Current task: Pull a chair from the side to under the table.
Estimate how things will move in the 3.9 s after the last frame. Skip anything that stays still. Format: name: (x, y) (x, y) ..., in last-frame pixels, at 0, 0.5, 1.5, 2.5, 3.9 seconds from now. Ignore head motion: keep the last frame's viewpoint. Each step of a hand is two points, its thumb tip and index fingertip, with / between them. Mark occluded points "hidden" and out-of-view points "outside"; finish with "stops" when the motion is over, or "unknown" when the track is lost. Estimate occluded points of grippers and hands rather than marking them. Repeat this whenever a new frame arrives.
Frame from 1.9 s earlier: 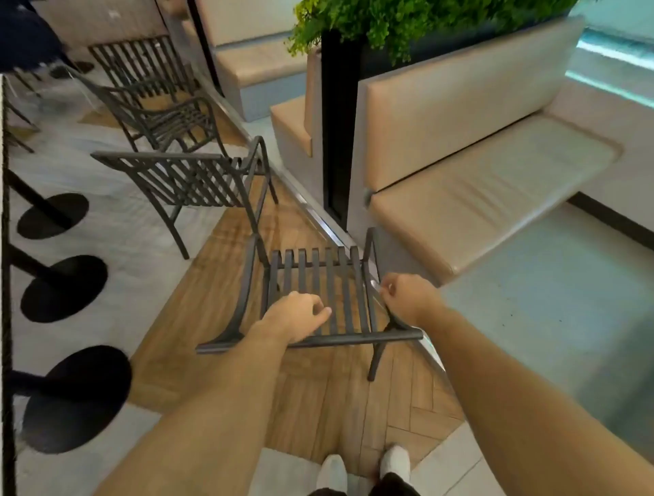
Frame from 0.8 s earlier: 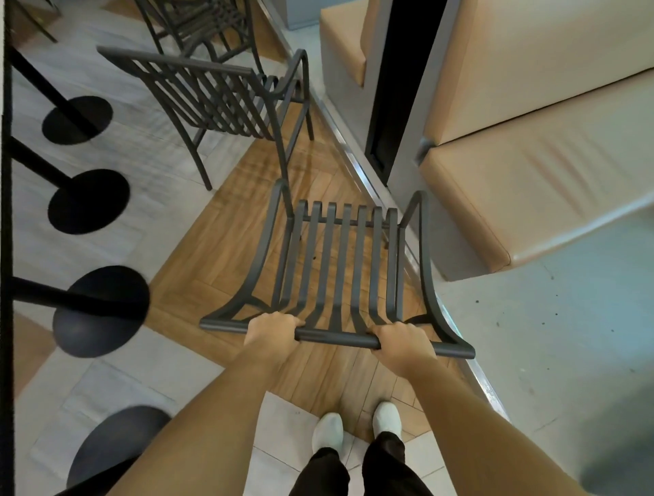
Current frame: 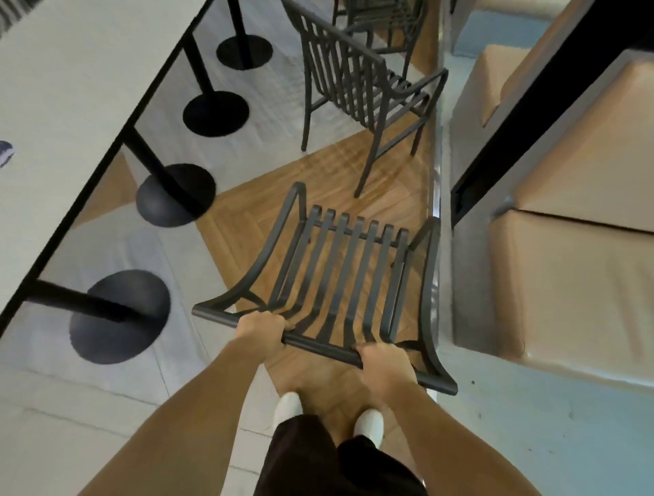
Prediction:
dark gray slatted armchair: (340, 288) (320, 301) (301, 357) (189, 381) (87, 318)
left hand: (282, 335)/(286, 332) (287, 372)/(285, 369) (324, 444)/(317, 426) (241, 441)/(238, 422) (157, 312)/(161, 324)
right hand: (362, 361)/(355, 355) (376, 360)/(357, 346) (382, 354)/(355, 356) (270, 343)/(250, 352) (148, 273)/(174, 275)

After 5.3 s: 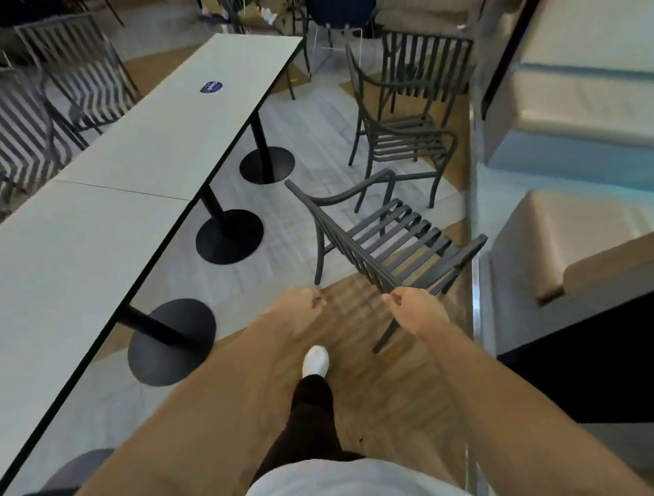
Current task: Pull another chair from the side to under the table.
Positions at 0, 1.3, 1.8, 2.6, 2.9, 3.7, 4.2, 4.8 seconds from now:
dark gray slatted armchair: (393, 251) (368, 197) (365, 201) (344, 246) (333, 263) (349, 302) (363, 342) (330, 345)
left hand: (321, 301)/(322, 306) (324, 220)/(329, 220) (320, 230)/(322, 231) (303, 292)/(306, 293) (308, 324)/(309, 326) (344, 379)/(343, 381) (394, 419)/(389, 418) (370, 401)/(363, 399)
right hand: (385, 293)/(391, 301) (360, 260)/(362, 263) (366, 266)/(365, 268) (376, 301)/(379, 301) (384, 316)/(384, 314) (406, 326)/(403, 327) (428, 330)/(418, 335) (395, 324)/(387, 325)

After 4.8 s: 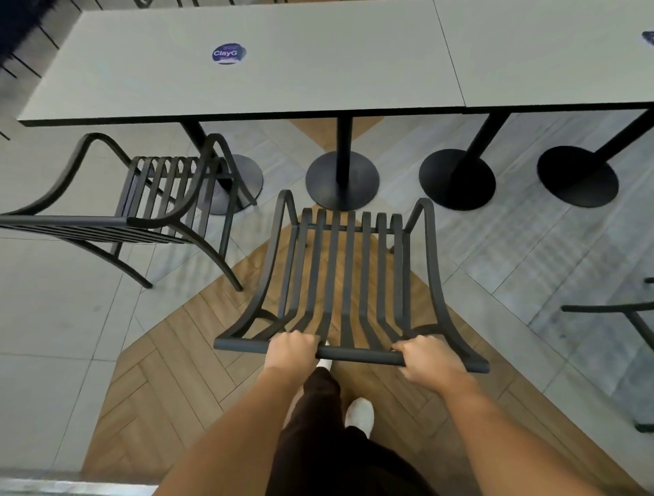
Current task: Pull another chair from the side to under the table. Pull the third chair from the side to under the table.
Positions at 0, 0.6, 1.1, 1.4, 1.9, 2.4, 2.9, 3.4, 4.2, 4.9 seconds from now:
dark gray slatted armchair: (347, 286) (341, 245) (341, 226) (340, 225) (335, 220) (369, 182) stops
left hand: (312, 346)/(314, 339) (308, 260)/(311, 259) (309, 221)/(311, 223) (317, 225)/(316, 222) (370, 200)/(364, 204) (552, 236)/(553, 235) outside outside outside outside
right hand: (399, 363)/(396, 355) (385, 265)/(378, 257) (382, 228)/(378, 223) (377, 227)/(376, 219) (445, 201)/(444, 212) (621, 323)/(618, 336) outside outside outside outside

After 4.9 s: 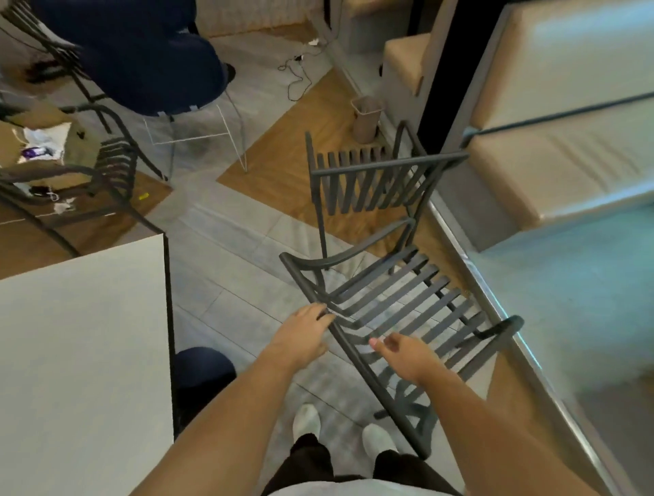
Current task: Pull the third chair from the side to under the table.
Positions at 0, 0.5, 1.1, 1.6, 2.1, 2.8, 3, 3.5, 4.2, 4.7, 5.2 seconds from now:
dark gray slatted armchair: (393, 322) (398, 319) (396, 328) (406, 340) (411, 357) (404, 378) (407, 391) (411, 434) outside outside outside
left hand: (326, 341)/(332, 307) (319, 315)/(332, 299) (323, 320)/(329, 320) (359, 381)/(363, 376) (400, 465)/(399, 451) outside outside outside outside outside outside
right hand: (369, 337)/(384, 342) (341, 366)/(361, 351) (367, 384)/(367, 370) (431, 440)/(424, 424) outside/(474, 469) outside outside outside outside outside outside

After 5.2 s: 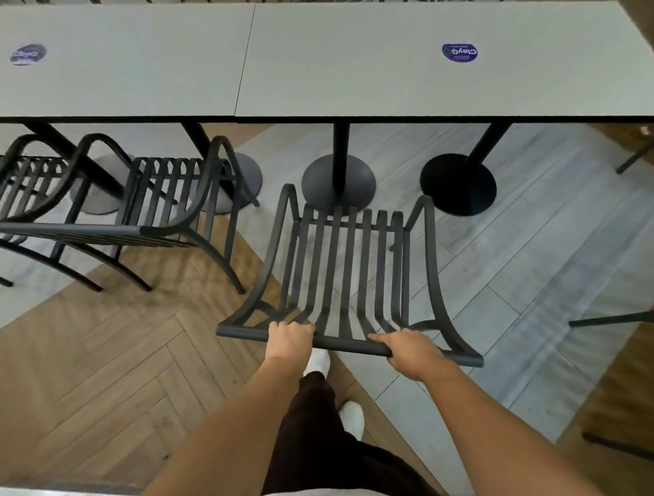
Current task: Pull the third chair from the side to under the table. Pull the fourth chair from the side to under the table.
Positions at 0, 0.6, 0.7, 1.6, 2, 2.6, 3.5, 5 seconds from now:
dark gray slatted armchair: (349, 278) (342, 225) (342, 216) (336, 202) (354, 200) stops
dark gray slatted armchair: (623, 337) (623, 337) (623, 337) (623, 337) (623, 337) (623, 337) outside outside
left hand: (301, 338)/(309, 329) (298, 248)/(304, 241) (297, 238)/(304, 232) (349, 217)/(331, 211) (463, 221)/(452, 218) outside outside outside
right hand: (392, 348)/(367, 329) (377, 250)/(358, 237) (375, 237)/(357, 225) (395, 212)/(401, 218) (522, 244)/(517, 258) outside outside outside

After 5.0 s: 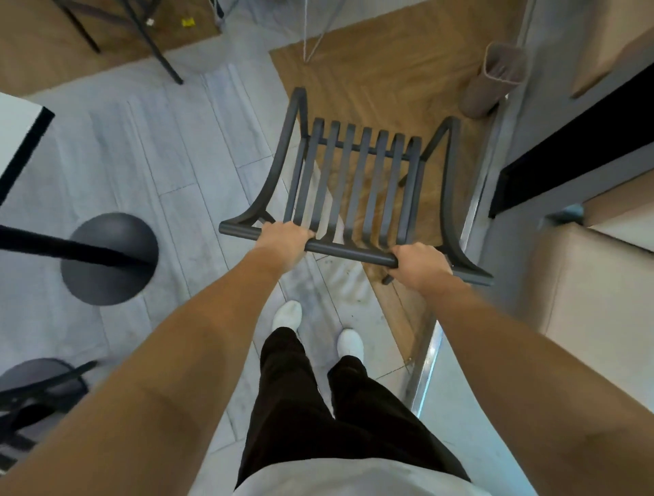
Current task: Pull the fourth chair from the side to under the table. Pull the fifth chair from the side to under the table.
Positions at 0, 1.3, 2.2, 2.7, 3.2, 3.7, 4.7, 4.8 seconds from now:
dark gray slatted armchair: (356, 194) (252, 322) (207, 377) (143, 359) (87, 342) (68, 336) (58, 291) (58, 291)
left hand: (297, 245)/(309, 244) (247, 474)/(256, 447) outside/(237, 494) (160, 480)/(163, 456) (100, 442)/(104, 418) (102, 410)/(99, 407) (97, 154)/(105, 167) (98, 129)/(107, 144)
right hand: (389, 266)/(392, 264) (335, 386)/(329, 387) (288, 394)/(281, 402) (216, 362)/(209, 369) (148, 326)/(138, 334) (139, 334)/(131, 324) (152, 100)/(172, 103) (151, 72)/(168, 76)

